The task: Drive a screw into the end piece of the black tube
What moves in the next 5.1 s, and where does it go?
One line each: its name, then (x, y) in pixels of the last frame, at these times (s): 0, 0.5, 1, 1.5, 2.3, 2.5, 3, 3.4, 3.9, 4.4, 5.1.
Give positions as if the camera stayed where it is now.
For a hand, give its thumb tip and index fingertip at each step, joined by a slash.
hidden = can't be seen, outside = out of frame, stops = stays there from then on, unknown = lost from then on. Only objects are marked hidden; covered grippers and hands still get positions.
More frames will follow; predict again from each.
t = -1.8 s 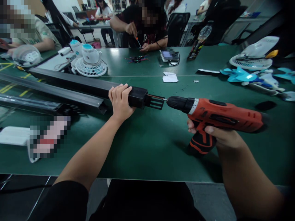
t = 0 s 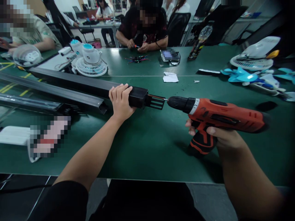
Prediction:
right hand: (204, 129)/(192, 116) (204, 130)/(193, 118) (204, 131)/(191, 115) (204, 131)/(193, 117) (199, 136)/(190, 125) (200, 137)/(190, 127) (196, 135)/(187, 127) (203, 134)/(189, 122) (203, 135)/(192, 119) (217, 139)/(196, 117) (192, 131)/(187, 128)

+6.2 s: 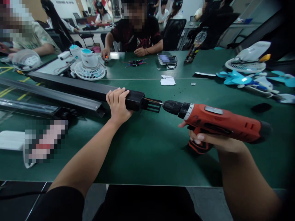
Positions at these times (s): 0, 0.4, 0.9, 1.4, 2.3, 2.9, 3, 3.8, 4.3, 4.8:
right hand: (193, 134)/(181, 125) (193, 136)/(180, 124) (192, 138)/(184, 130) stops

